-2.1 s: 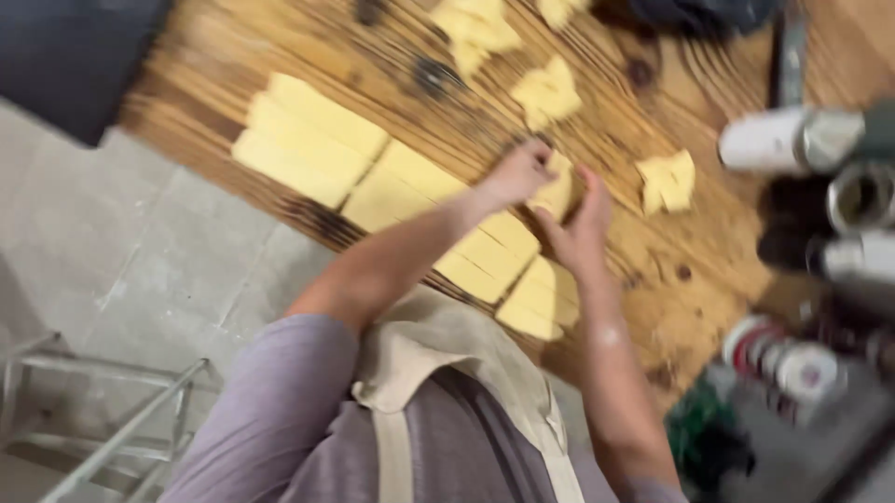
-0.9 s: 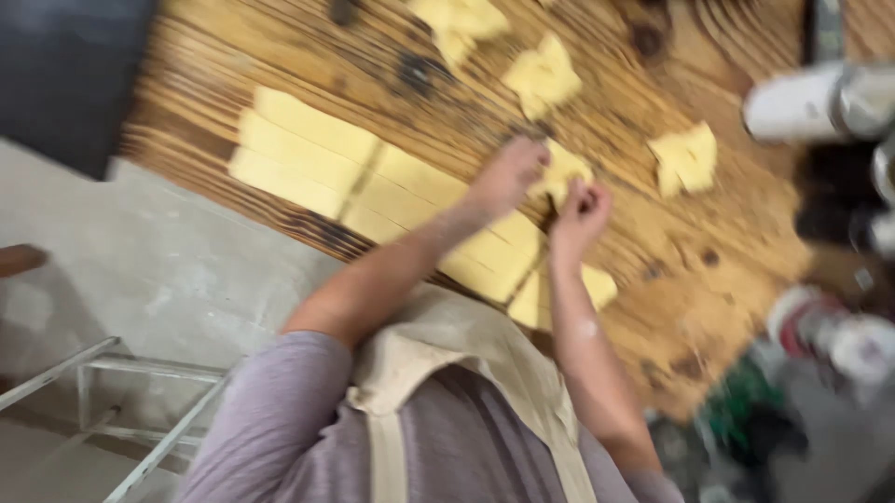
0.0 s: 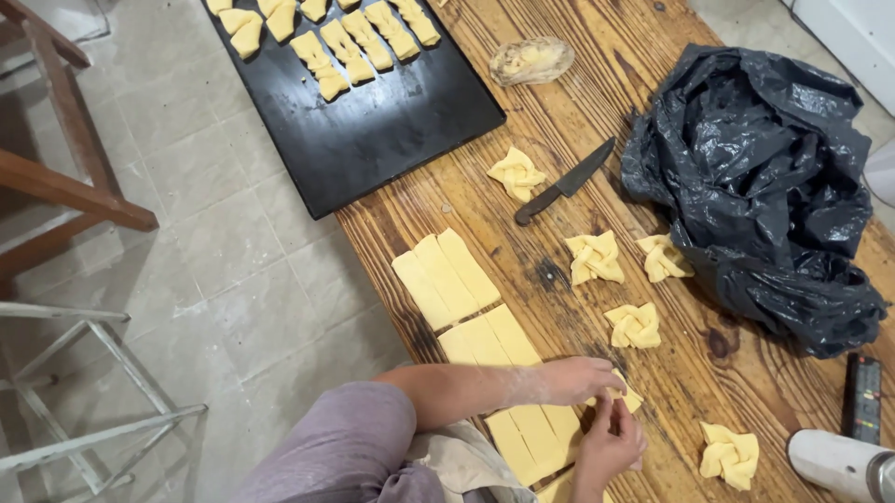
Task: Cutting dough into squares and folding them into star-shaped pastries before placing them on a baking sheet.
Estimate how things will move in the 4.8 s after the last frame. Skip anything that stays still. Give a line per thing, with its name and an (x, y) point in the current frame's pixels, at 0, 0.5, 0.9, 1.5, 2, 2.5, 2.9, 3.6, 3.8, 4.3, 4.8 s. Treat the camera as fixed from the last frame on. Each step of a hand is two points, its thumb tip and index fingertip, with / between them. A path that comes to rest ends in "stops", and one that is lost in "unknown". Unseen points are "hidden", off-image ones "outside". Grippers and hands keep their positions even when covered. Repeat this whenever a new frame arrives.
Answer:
left hand: (598, 396)/(621, 394) (616, 403)/(607, 387) (615, 393)/(627, 392) (612, 380)/(601, 351) (601, 384)/(634, 379) (592, 384)/(623, 393) (596, 387)/(619, 387) (598, 387)/(605, 378) (601, 389)/(609, 385) (617, 391)/(627, 384) (632, 403)/(619, 363)
right hand: (606, 400)/(616, 401) (589, 414)/(608, 400) (622, 408)/(620, 397) (605, 406)/(616, 396) (626, 393)/(652, 383) (629, 391)/(642, 396) (629, 388)/(641, 396) (597, 405)/(609, 400) (605, 399)/(615, 395) (601, 399)/(610, 389) (620, 410)/(615, 404)

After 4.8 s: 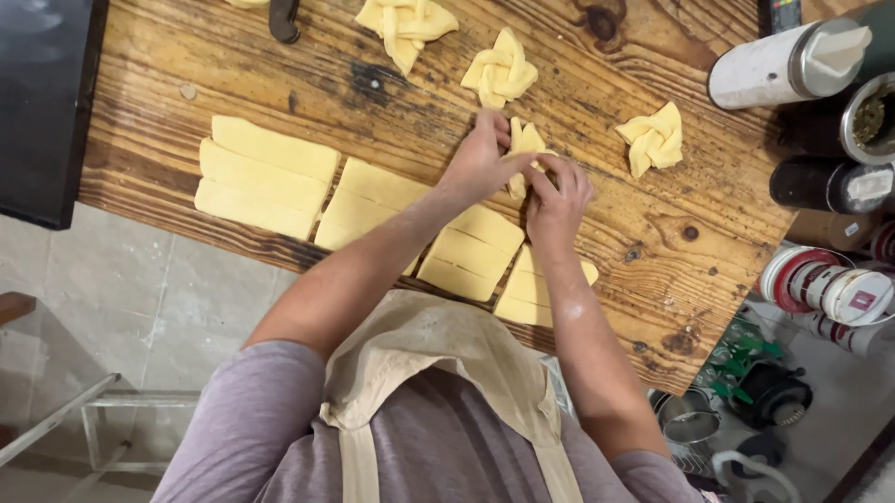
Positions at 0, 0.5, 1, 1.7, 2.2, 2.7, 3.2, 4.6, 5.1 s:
star-shaped dough pastry: (524, 151) (530, 151) (523, 156) (518, 165) (512, 168) (519, 162) (518, 178) (522, 176) (520, 170)
left hand: (535, 163)/(505, 128) (519, 148)/(517, 114) (502, 172)/(518, 157) (500, 182)/(509, 174) (511, 176)/(515, 163) (512, 169)/(515, 140) (516, 187)/(500, 164) (509, 178)/(519, 170) (492, 199)/(503, 196)
right hand: (529, 175)/(522, 174) (516, 190)/(529, 181) (513, 179)/(529, 166) (525, 184)/(526, 166) (506, 186)/(505, 175) (509, 193)/(503, 170) (533, 186)/(525, 177) (515, 190)/(514, 177) (529, 216)/(522, 189)

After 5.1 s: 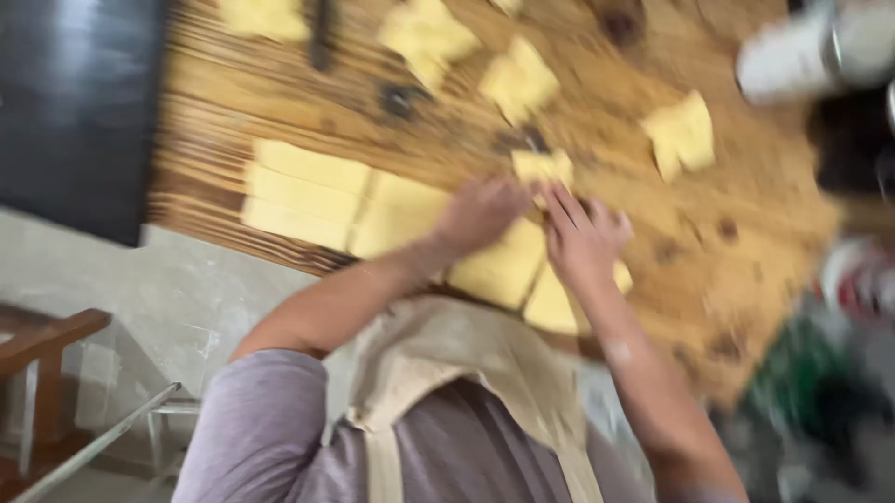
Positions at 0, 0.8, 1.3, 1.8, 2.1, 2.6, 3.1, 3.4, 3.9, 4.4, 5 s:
star-shaped dough pastry: (541, 170) (527, 181) (570, 154) (583, 148) stops
star-shaped dough pastry: (263, 14) (263, 14) (263, 14) (263, 14) (263, 14) (275, 35) (280, 56) (133, 112) (98, 242) outside outside
star-shaped dough pastry: (427, 38) (427, 38) (427, 38) (427, 38) (427, 38) (427, 38) (427, 38) (427, 38) hidden hidden outside
dark-handled kitchen knife: (322, 25) (322, 25) (322, 25) (322, 25) (322, 25) outside outside stops
left hand: (515, 200)/(526, 197) (508, 204)/(519, 171) (355, 285)/(363, 270) (270, 319)/(276, 298) (218, 294)/(227, 275) (70, 189)/(79, 168) (139, 144)/(147, 120) (104, 105)/(135, 85) (85, 239)/(81, 228) outside outside
right hand: (551, 215)/(544, 188) (536, 185)/(553, 144) (578, 169)/(605, 128) (388, 144)/(395, 94) (299, 14)/outside (297, 41)/outside (289, 58)/(318, 25) (156, 113)/(175, 38) unknown

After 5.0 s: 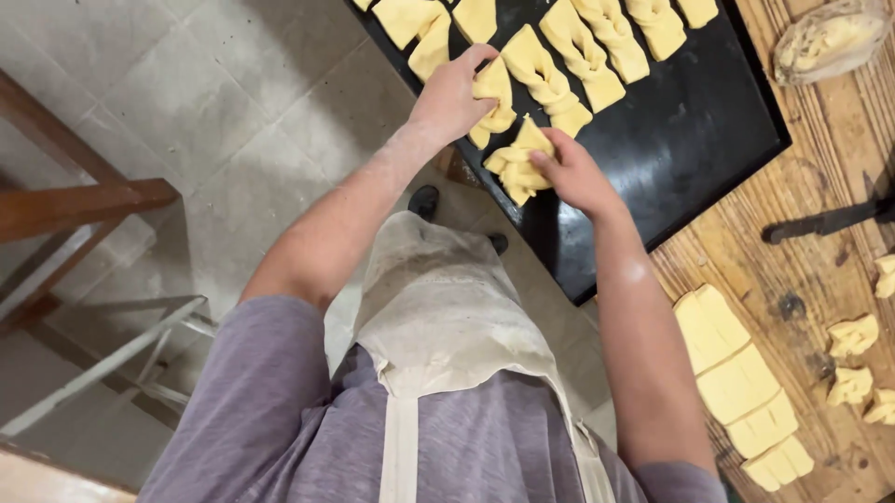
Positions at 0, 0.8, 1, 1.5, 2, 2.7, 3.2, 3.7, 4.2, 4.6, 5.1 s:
star-shaped dough pastry: (850, 387) (850, 387) (850, 387) (850, 387) (850, 387) (850, 387) (850, 387) (828, 384) (793, 299) (646, 274) (581, 207)
star-shaped dough pastry: (853, 335) (853, 335) (838, 331) (791, 274) (642, 225) (652, 124) (650, 104) (667, 106) stops
star-shaped dough pastry: (885, 275) (885, 275) (885, 275) (885, 275) (860, 247) (799, 163) (706, 63) (718, 65) stops
star-shaped dough pastry: (882, 407) (882, 407) (882, 407) (882, 407) (882, 407) (882, 407) (882, 407) (882, 407) (882, 407) (865, 392) (719, 188)
left hand: (497, 104)/(498, 56) (572, 245)/(581, 238) (669, 285)/(673, 278) (801, 258)/(788, 246) (650, 230)/(641, 211) (650, 134)/(655, 110) (651, 103)/(636, 84) (690, 238)/(690, 234) (807, 291)/(798, 283) (646, 277)/(640, 253) (592, 215)/(578, 182)
right hand: (533, 153)/(532, 139) (788, 351)/(802, 365) (830, 343)/(823, 357) (823, 285)/(835, 285) (875, 245)/(861, 281) (803, 170)/(803, 153) (715, 76)/(742, 76) (834, 388)/(825, 416) (864, 378)/(868, 384) (850, 379)/(867, 377) (727, 190)/(757, 155)

